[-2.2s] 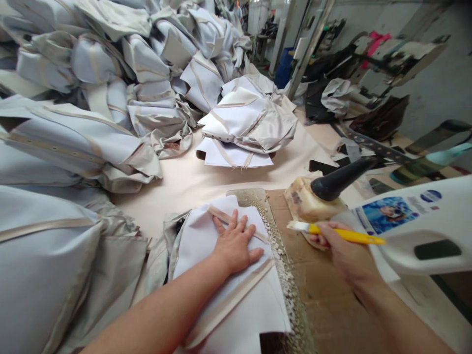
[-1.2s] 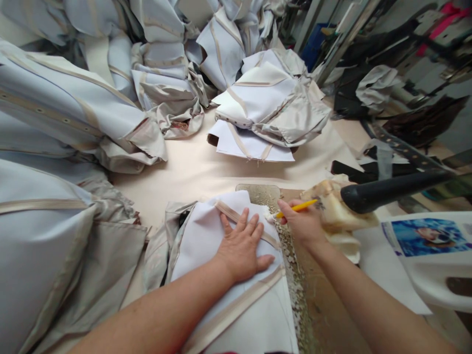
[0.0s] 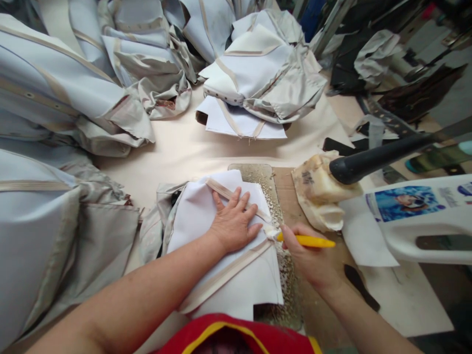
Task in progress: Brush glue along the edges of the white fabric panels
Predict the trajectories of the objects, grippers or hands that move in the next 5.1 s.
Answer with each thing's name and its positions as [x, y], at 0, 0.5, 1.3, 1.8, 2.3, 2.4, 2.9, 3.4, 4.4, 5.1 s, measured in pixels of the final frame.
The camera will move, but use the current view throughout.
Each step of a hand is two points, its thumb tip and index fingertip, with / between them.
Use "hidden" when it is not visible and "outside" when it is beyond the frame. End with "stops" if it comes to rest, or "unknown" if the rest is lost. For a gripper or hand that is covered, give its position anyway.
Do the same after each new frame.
yellow-handled glue brush: [299, 239] [308, 253] [303, 320] [343, 351] [343, 280] [311, 252] [318, 220] [336, 219] [348, 215] [355, 257]
white fabric panel with beige trim and grey lining: [221, 248] [222, 249] [220, 248] [222, 247] [221, 252] [224, 252] [222, 251] [214, 240] [223, 236] hidden
left hand: [263, 228]/[258, 209] [263, 228]/[258, 209] [264, 229]/[258, 209] [264, 228]/[259, 209] [256, 218]/[256, 205] [253, 220]/[253, 204] [214, 175]/[203, 167] [209, 180]/[209, 163] [251, 199]/[247, 175] unknown
right hand: [282, 227]/[286, 245] [290, 238]/[291, 257] [285, 301]/[284, 315] [316, 324]/[311, 332] [323, 266]/[316, 269] [301, 242]/[298, 251] [298, 209]/[296, 222] [325, 208]/[318, 215] [335, 204]/[325, 204] [336, 241]/[328, 232]

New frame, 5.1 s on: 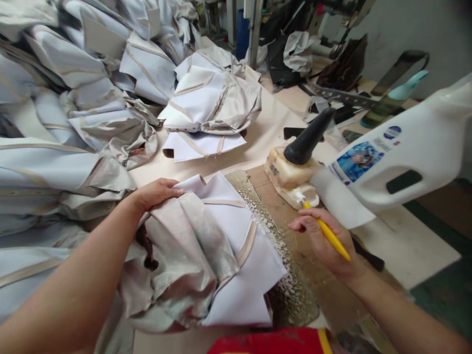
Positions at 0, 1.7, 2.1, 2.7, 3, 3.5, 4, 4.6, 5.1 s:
yellow-handled glue brush: [324, 229] [243, 179] [250, 187] [262, 200] [273, 217] [279, 224] [281, 236] [295, 268] [337, 294]
right hand: [304, 221]/[300, 215] [238, 179]/[239, 187] unknown

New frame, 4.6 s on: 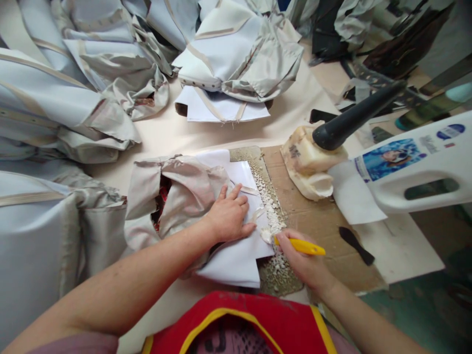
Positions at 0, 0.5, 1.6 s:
yellow-handled glue brush: [294, 244] [332, 272] [299, 203]
left hand: [254, 227]/[249, 211] [255, 228]/[249, 212] [222, 168]/[217, 161]
right hand: [277, 232]/[280, 247] [301, 257]/[298, 265] [280, 199]/[278, 207]

